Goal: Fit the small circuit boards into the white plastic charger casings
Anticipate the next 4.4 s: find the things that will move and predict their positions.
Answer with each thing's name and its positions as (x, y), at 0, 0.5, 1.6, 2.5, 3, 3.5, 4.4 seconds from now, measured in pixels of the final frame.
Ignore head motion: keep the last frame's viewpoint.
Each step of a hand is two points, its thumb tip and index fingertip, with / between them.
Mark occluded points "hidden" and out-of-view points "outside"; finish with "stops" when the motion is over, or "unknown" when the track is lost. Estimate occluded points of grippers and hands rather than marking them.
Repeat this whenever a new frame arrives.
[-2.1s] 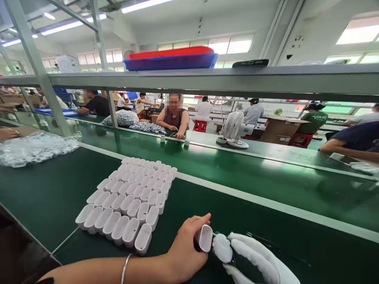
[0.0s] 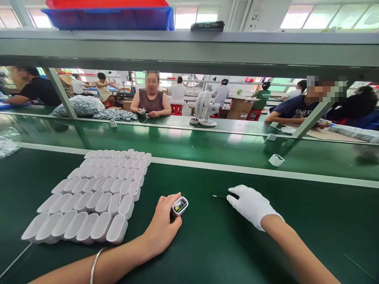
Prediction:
white plastic charger casing: (179, 207) (185, 211) (195, 152) (208, 149) stops
small circuit board with white pad: (180, 205) (186, 209) (196, 150) (197, 146) stops
left hand: (176, 215)/(183, 193) (178, 221)/(186, 194) (181, 228)/(191, 198) (139, 150)/(135, 152) (148, 149)/(142, 152) (154, 155)/(150, 155) (130, 148)/(127, 146)
right hand: (230, 193)/(226, 189) (196, 213)/(186, 197) (195, 153)/(198, 144) (181, 203)/(183, 219) (178, 204)/(179, 216) (178, 208)/(178, 217) (177, 207)/(178, 217)

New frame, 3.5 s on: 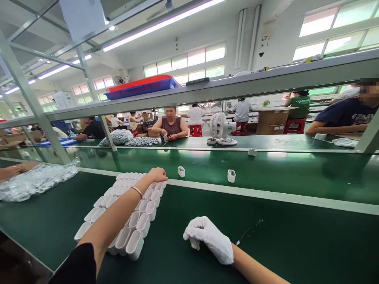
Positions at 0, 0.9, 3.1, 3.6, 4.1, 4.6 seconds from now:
left hand: (169, 177)/(166, 177) (149, 171)/(147, 169) unknown
right hand: (184, 229)/(186, 241) (184, 229)/(186, 240) (195, 258)/(201, 264) (189, 239)/(195, 252) (192, 254)/(204, 256) (186, 252)/(203, 252)

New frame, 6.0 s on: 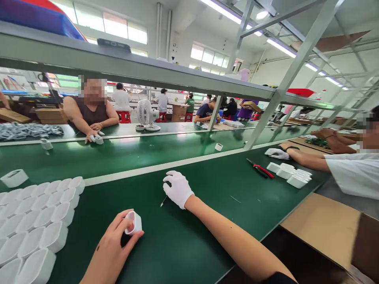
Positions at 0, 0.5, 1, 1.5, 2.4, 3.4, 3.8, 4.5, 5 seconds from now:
black tweezers: (165, 199) (166, 188) (175, 179) (178, 179) hidden (184, 164) stops
left hand: (137, 226)/(131, 230) (140, 227)/(130, 203) (138, 231)/(138, 214) (128, 230)/(135, 225) (136, 235)/(139, 215) (136, 236)/(140, 217) stops
right hand: (165, 186)/(161, 184) (171, 191)/(164, 189) (177, 182)/(172, 178) (180, 182)/(179, 182) (174, 179)/(175, 179) (178, 162)/(181, 159) (181, 160)/(182, 162) stops

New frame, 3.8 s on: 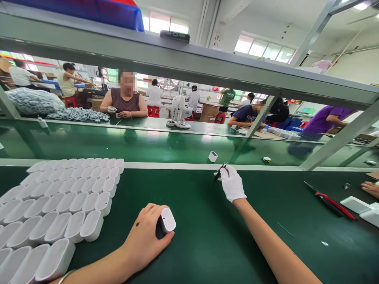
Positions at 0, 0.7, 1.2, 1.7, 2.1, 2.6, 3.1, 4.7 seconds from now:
black tweezers: (220, 172) (226, 170) (224, 172) (224, 172) (213, 179) (213, 177) (218, 174) hidden
left hand: (167, 229)/(171, 212) (167, 229)/(171, 213) (166, 230)/(170, 214) (170, 232)/(171, 218) (170, 232)/(170, 216) (171, 233)/(170, 214) (171, 234)/(170, 215) (168, 251)/(165, 212)
right hand: (219, 164)/(218, 167) (221, 164)/(220, 166) (221, 164)/(220, 165) (219, 167)/(220, 167) (214, 168)/(216, 171) (207, 171)/(211, 174) (208, 172)/(214, 165) (211, 172)/(214, 170)

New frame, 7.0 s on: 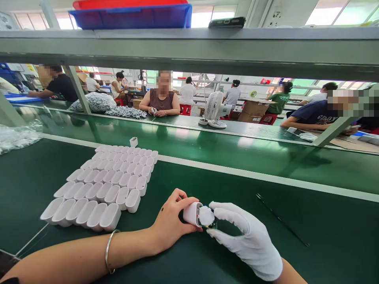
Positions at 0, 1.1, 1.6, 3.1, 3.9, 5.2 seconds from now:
white plastic charger casing: (192, 214) (196, 216) (199, 218) (196, 211) stops
small circuit board with white pad: (207, 217) (204, 220) (204, 218) (198, 210) (198, 211) (201, 213)
black tweezers: (282, 220) (282, 220) (282, 220) (218, 207) stops
left hand: (199, 229)/(199, 203) (194, 220)/(202, 204) (200, 227)/(206, 205) (192, 217)/(200, 203) (193, 220)/(201, 207) (193, 220)/(202, 207)
right hand: (212, 225)/(210, 215) (204, 223)/(201, 192) (204, 214)/(199, 213) (226, 204)/(215, 207) (227, 206)/(215, 205) (231, 205)/(213, 205)

